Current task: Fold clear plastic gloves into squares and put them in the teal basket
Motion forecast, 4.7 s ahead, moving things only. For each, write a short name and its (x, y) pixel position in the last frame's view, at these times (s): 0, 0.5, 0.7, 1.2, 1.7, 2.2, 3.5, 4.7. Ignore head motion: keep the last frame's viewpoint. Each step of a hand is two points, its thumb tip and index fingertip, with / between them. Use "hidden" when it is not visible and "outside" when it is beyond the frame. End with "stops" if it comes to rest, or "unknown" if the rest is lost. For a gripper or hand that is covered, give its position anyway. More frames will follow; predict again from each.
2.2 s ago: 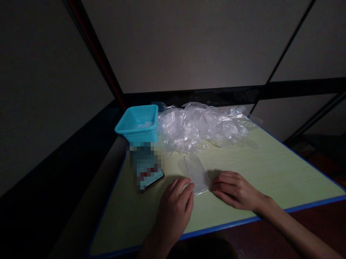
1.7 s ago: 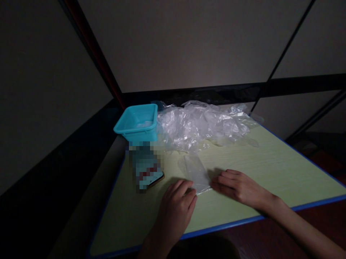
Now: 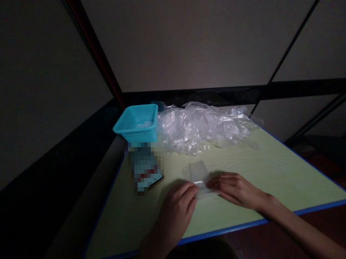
clear plastic glove: (199, 179) (199, 178) (200, 174) (198, 172) (198, 172) (195, 170) (198, 176) (199, 170)
left hand: (191, 197)/(201, 191) (190, 187)/(192, 167) (191, 185)/(193, 164) (191, 178)/(187, 154) (191, 176)/(184, 153) (191, 175)/(182, 151) (213, 197)/(196, 167) (208, 196)/(196, 166)
right hand: (217, 193)/(210, 192) (209, 177)/(213, 180) (206, 173)/(211, 176) (205, 170)/(207, 168) (211, 167)/(209, 167) (198, 188)/(194, 164) (199, 186)/(192, 165) (208, 178)/(206, 180)

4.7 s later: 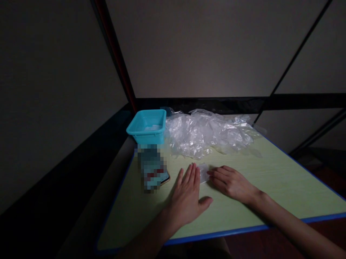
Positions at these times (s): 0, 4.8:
clear plastic glove: (203, 173) (146, 135)
right hand: (212, 182)/(209, 183) (147, 140)/(148, 140)

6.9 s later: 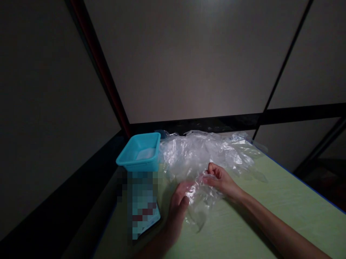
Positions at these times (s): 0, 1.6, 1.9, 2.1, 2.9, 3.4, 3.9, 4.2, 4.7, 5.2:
clear plastic glove: (200, 197) (216, 174) (220, 196) (219, 203) (221, 217) (219, 215) (217, 216) (216, 214) (219, 218) (221, 227)
left hand: (189, 195)/(192, 185) (190, 196)/(195, 198) (190, 204)/(201, 214) (188, 212)/(200, 219) (225, 252)/(233, 239) outside/(235, 255) (227, 255)/(232, 245) outside/(236, 252) (212, 254)/(218, 213) outside/(213, 254)
right hand: (203, 181)/(213, 177) (246, 180)/(240, 160) unknown

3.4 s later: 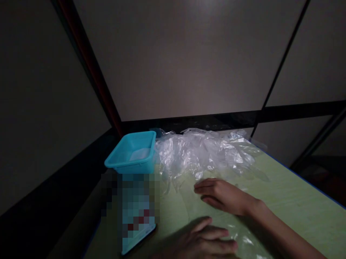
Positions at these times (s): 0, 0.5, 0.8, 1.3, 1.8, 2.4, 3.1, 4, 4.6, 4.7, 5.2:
clear plastic glove: (221, 219) (218, 220) (218, 218) (221, 222) (223, 232) (215, 239) (215, 237) (217, 246) (215, 238) stops
left hand: outside outside/(236, 252) outside outside/(220, 217) outside outside/(219, 224) outside/(216, 231) (221, 258)/(220, 222) outside/(220, 219) outside/(213, 222) outside/(200, 228)
right hand: (203, 199)/(193, 196) (194, 211)/(183, 205) (195, 201)/(185, 187) (196, 196)/(184, 184) (196, 195)/(186, 183) (222, 234)/(209, 205) (231, 220)/(225, 191) (239, 246)/(226, 208) (246, 245)/(221, 211) (247, 245)/(222, 210) (248, 242)/(224, 213)

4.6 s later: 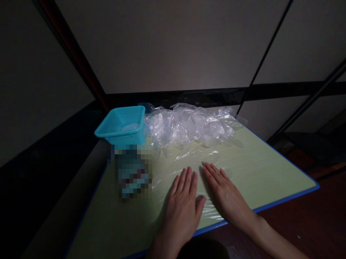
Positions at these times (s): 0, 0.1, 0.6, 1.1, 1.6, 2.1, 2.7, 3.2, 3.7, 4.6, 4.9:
clear plastic glove: (195, 186) (194, 186) (195, 186) (194, 188) (197, 184) (197, 184) (197, 183) (201, 183) (201, 186) stops
left hand: (205, 196)/(200, 174) (199, 198)/(194, 175) (186, 206)/(184, 180) (206, 242)/(212, 200) (215, 244)/(215, 194) (232, 202)/(215, 173) (212, 209)/(202, 178) (197, 220)/(197, 185) (191, 228)/(196, 188) (214, 174)/(205, 153) (214, 173)/(203, 153)
right hand: (217, 188)/(201, 168) (218, 188)/(202, 168) (218, 186)/(203, 170) (236, 236)/(218, 208) (215, 202)/(207, 170) (223, 212)/(218, 172) (223, 215)/(219, 173) (230, 198)/(223, 164) (202, 163)/(194, 149) (202, 160)/(195, 149) (203, 160)/(195, 147)

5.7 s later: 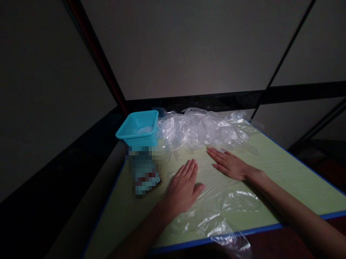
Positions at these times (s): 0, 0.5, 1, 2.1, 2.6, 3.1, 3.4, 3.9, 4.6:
left hand: (204, 186)/(199, 166) (189, 191)/(184, 171) (191, 195)/(183, 171) (188, 193)/(183, 168) (183, 185)/(183, 166) (211, 191)/(208, 166) (217, 196)/(209, 168) (216, 196)/(212, 171) (210, 191)/(204, 167)
right hand: (213, 166)/(206, 151) (213, 165)/(206, 152) (215, 164)/(208, 150) (217, 156)/(210, 152) (221, 161)/(212, 149) (213, 181)/(204, 160) (217, 200)/(208, 170) (221, 213)/(212, 176) (221, 202)/(211, 170)

